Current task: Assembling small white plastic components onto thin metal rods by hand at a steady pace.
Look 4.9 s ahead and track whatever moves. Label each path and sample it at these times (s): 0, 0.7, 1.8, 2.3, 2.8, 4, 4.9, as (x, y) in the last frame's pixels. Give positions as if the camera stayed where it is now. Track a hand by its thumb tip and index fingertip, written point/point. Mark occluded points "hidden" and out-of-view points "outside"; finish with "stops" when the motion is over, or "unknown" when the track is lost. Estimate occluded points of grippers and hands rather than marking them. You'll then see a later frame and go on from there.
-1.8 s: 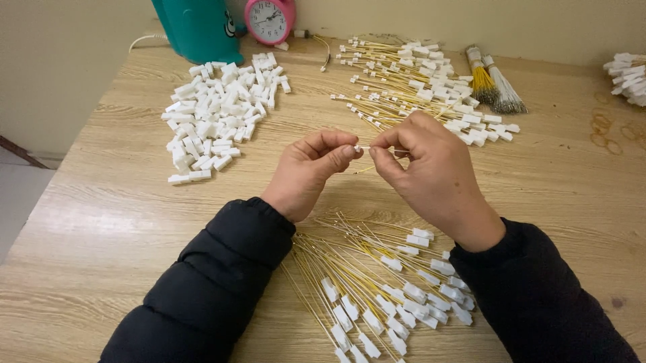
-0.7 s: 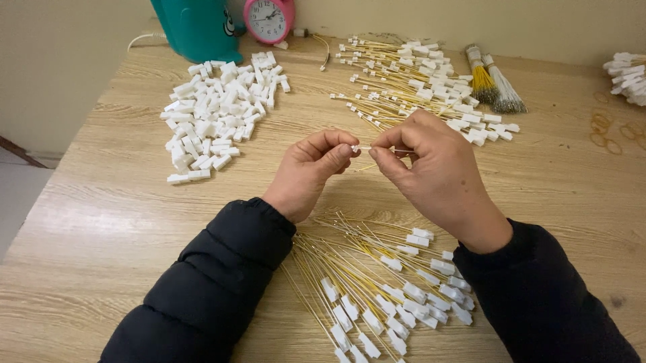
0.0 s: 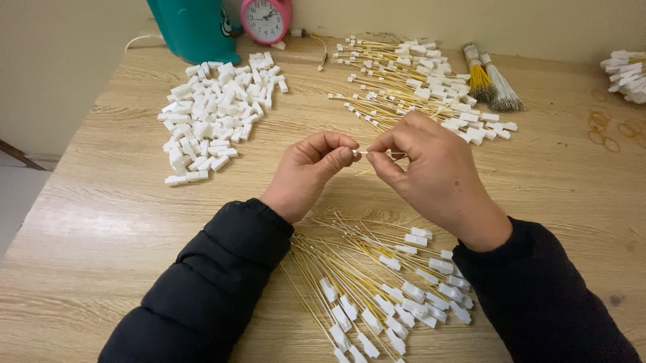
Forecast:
yellow and white wire pair with white plug: (397, 154) (394, 152) (395, 149) (395, 151) (392, 154) (402, 150) (382, 148)
yellow and white wire pair with white plug: (384, 224) (384, 224) (384, 224) (384, 224) (384, 224) (384, 224) (373, 209)
tiny white connector: (355, 152) (354, 149) (351, 149) (354, 150) (353, 149) (371, 147) (341, 138)
left hand: (351, 152)/(354, 148) (349, 149)/(352, 146) (345, 150)/(349, 145) (348, 152)/(352, 146) (348, 149)/(350, 145) (328, 135)/(330, 120) (316, 134)/(324, 123)
right hand: (372, 154)/(374, 156) (366, 151)/(369, 153) (373, 148)/(377, 155) (375, 149)/(380, 156) (366, 150)/(371, 154) (384, 139)/(385, 132) (414, 218)/(419, 217)

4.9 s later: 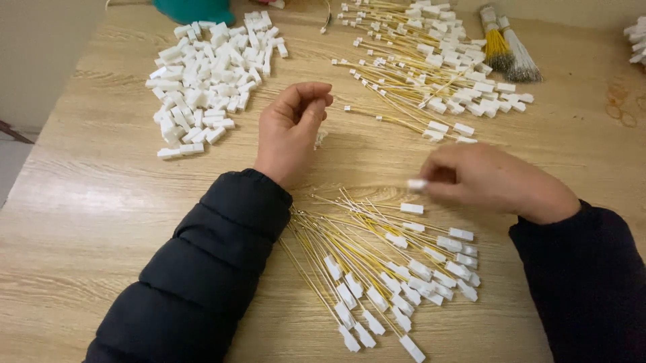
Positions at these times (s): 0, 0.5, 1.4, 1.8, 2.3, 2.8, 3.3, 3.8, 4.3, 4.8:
yellow and white wire pair with white plug: (382, 185) (375, 110) (382, 92) (377, 102) (392, 103) (401, 98) (394, 97) (398, 89) stops
left hand: (320, 103)/(329, 91) (329, 98)/(333, 83) (331, 95)/(336, 89) (344, 109)/(345, 95) (346, 104)/(341, 81) (328, 138)/(323, 126) (341, 113)/(338, 107) (335, 96)/(340, 85) stops
right hand: (423, 195)/(427, 194) (413, 119)/(414, 113) (440, 103)/(439, 96) (383, 99)/(382, 92) (364, 96)/(362, 106) (376, 90)/(376, 95) (364, 105)/(363, 101) (371, 95)/(370, 91) (372, 92)/(372, 88) (375, 91)/(373, 93)

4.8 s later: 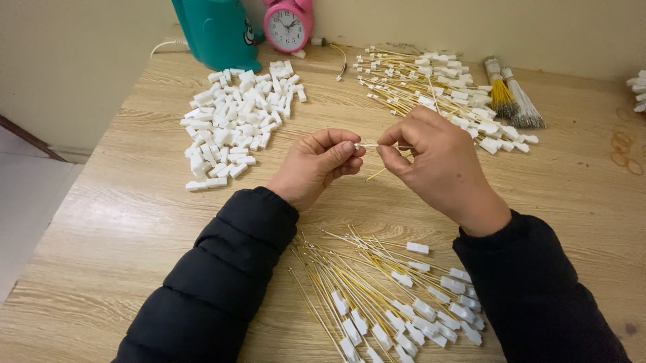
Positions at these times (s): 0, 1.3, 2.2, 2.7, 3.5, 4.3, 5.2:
yellow and white wire pair with white plug: (403, 148) (401, 150) (397, 154) (400, 150) (401, 152) (430, 151) (430, 151)
yellow and white wire pair with white plug: (381, 241) (381, 241) (381, 241) (381, 241) (381, 241) (381, 241) (399, 148)
tiny white connector: (357, 146) (357, 147) (356, 146) (357, 148) (361, 150) (392, 137) (392, 137)
left hand: (352, 143)/(356, 137) (353, 145)/(356, 140) (349, 147)/(355, 142) (352, 148)/(356, 144) (357, 150)/(360, 146) (349, 141)/(350, 127) (333, 124)/(370, 136)
right hand: (385, 144)/(383, 147) (380, 148)/(379, 152) (370, 165)/(373, 162) (380, 149)/(384, 156) (375, 149)/(381, 157) (418, 250)/(416, 232) (452, 146)/(447, 140)

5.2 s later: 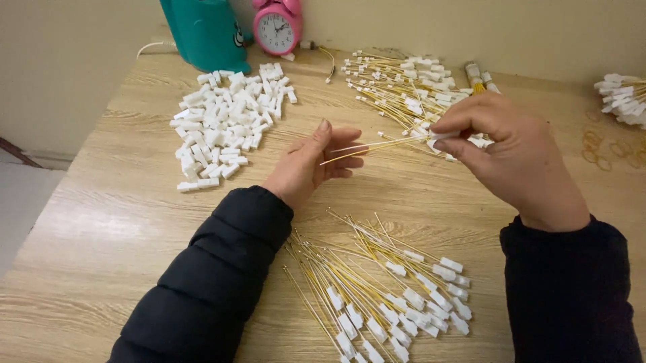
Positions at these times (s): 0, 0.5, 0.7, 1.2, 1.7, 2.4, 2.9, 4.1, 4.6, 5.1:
yellow and white wire pair with white plug: (389, 143) (392, 143) (390, 145) (393, 160) (400, 160) (392, 162) (399, 155) (400, 152) (397, 152) (395, 155)
left hand: (325, 123)/(360, 135) (343, 148)/(357, 144) (344, 152)/(354, 144) (351, 160)/(363, 146) (319, 183)/(325, 178) (337, 171)/(338, 166) (342, 143)/(353, 137) (345, 147)/(352, 139) (348, 148)/(354, 142) (351, 148)/(355, 141)
right hand: (438, 141)/(433, 136) (440, 140)/(445, 146) (437, 144)/(436, 142) (364, 157)/(365, 163) (377, 150)/(375, 154) (372, 161)/(370, 158) (374, 153)/(370, 149) (376, 150)/(379, 147) (378, 148)/(379, 149) (374, 151)/(373, 155)

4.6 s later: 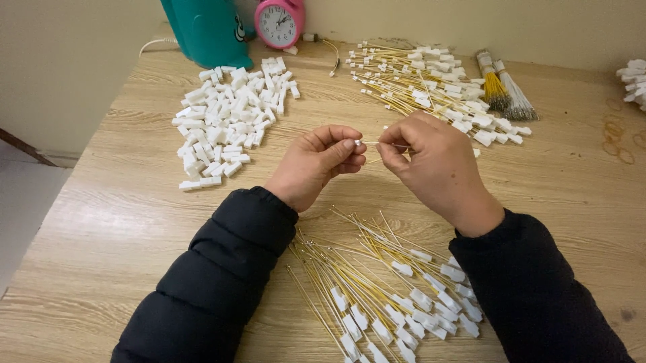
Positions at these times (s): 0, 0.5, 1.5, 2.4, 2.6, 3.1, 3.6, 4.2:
right hand: (382, 143)/(383, 144) (378, 146)/(378, 150) (380, 148)/(379, 149) (374, 171)/(372, 162) (374, 174)/(375, 169) (381, 152)/(385, 155) stops

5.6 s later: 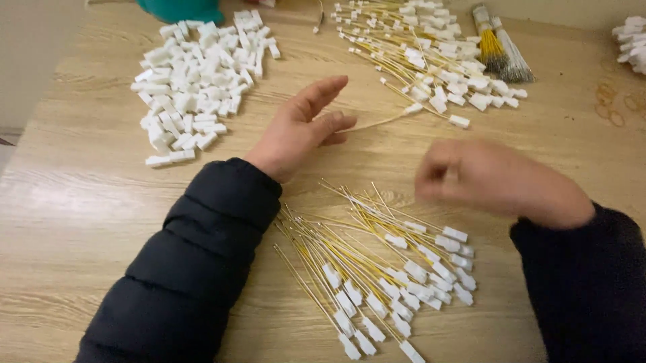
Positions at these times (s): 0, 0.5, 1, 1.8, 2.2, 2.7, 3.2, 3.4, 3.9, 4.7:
yellow and white wire pair with white plug: (412, 219) (412, 207) (434, 188) (381, 104) (369, 103) (380, 100) (394, 108) (394, 109) (403, 106) (410, 120)
left hand: (346, 118)/(347, 81) (344, 121)/(353, 99) (350, 117)/(361, 99) (311, 75)/(325, 78) (323, 93)/(334, 95) (321, 96)/(324, 80) (334, 96)/(339, 78) (333, 95)/(338, 73) (320, 131)/(317, 118) (309, 121)/(311, 113)
right hand: (420, 196)/(421, 194) (446, 232)/(448, 212) (451, 209)/(467, 208) (395, 101)/(397, 94) (400, 99)/(404, 100) (413, 106)/(414, 82) (356, 100)/(350, 103) (351, 100)/(353, 103) (375, 89)/(375, 100) (385, 107)/(384, 113)

